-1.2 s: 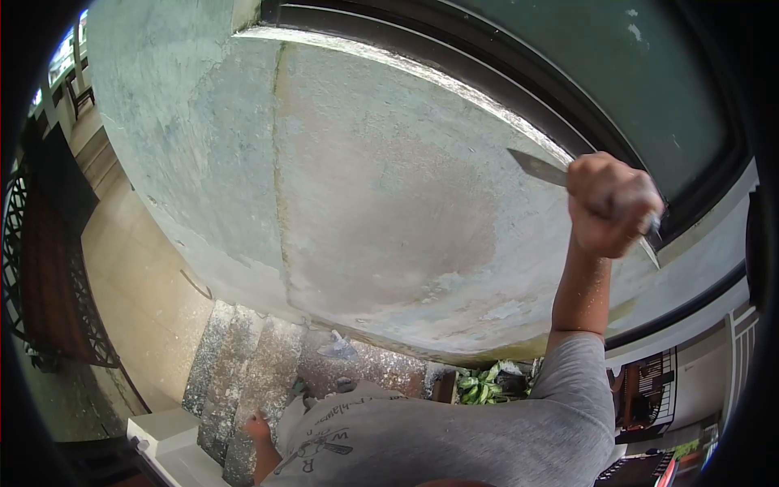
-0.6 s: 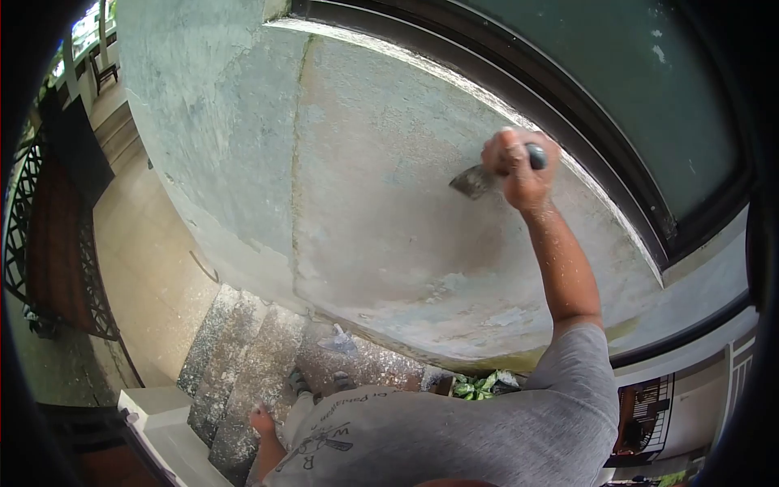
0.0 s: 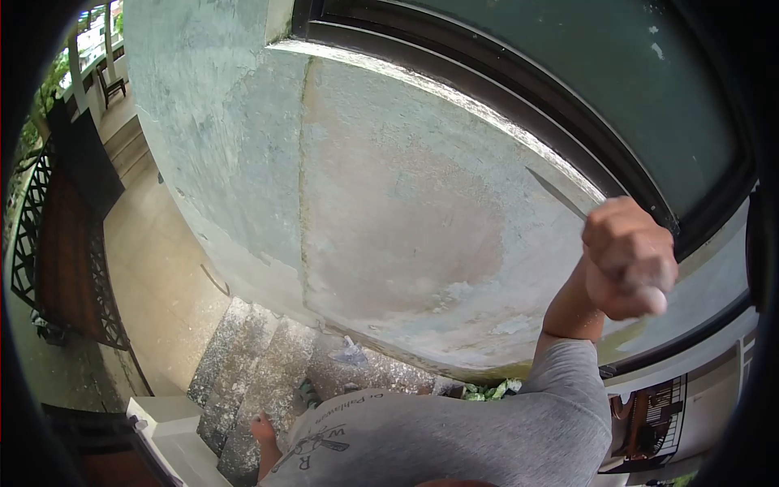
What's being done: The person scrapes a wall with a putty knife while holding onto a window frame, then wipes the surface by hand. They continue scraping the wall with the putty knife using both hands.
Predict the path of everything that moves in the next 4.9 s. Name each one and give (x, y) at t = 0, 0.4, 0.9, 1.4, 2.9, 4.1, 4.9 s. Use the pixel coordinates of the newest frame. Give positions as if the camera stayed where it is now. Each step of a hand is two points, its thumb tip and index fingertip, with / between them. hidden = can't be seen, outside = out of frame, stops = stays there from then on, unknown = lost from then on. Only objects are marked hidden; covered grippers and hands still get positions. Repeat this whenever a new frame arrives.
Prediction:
metal putty knife with dark handle: (579, 212) (596, 209) (587, 191) (521, 189) (580, 242) (541, 242) (543, 243)
left hand: (260, 411)/(266, 418) (266, 406)/(271, 415) (261, 405)/(267, 413) (262, 402)/(268, 410) (278, 396)/(283, 404) (296, 423)/(302, 428) (294, 425)/(299, 432)
right hand: (627, 271)/(597, 267) (676, 266)/(636, 253) (671, 210)/(633, 222) (570, 166)/(556, 201) (597, 354)/(575, 306) (565, 254)/(540, 253) (582, 267)/(551, 262)

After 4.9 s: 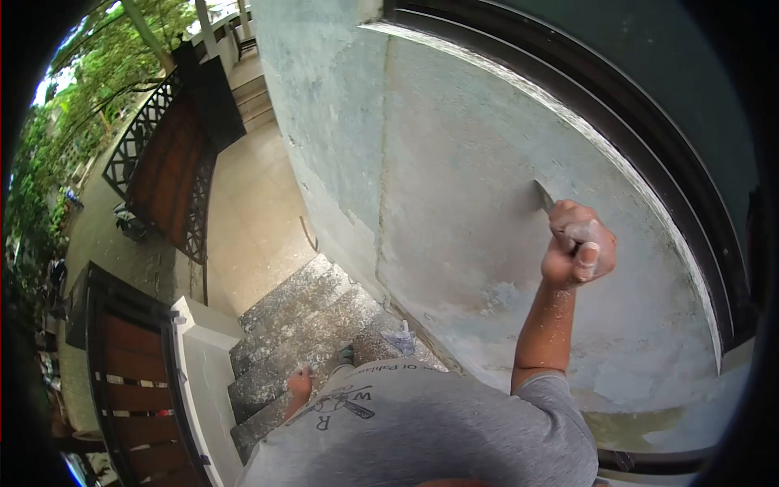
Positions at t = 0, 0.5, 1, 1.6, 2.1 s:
metal putty knife with dark handle: (553, 209) (557, 210) (472, 316) (438, 349) (446, 352)
left hand: (306, 365)/(308, 374) (309, 368)/(309, 377) (320, 382)/(319, 390) (331, 381)/(326, 388) (321, 404)/(317, 411)
right hand: (591, 243)/(569, 245) (592, 264)/(582, 268) (422, 356)/(435, 353) (434, 344)/(441, 348) (452, 345)/(462, 349)

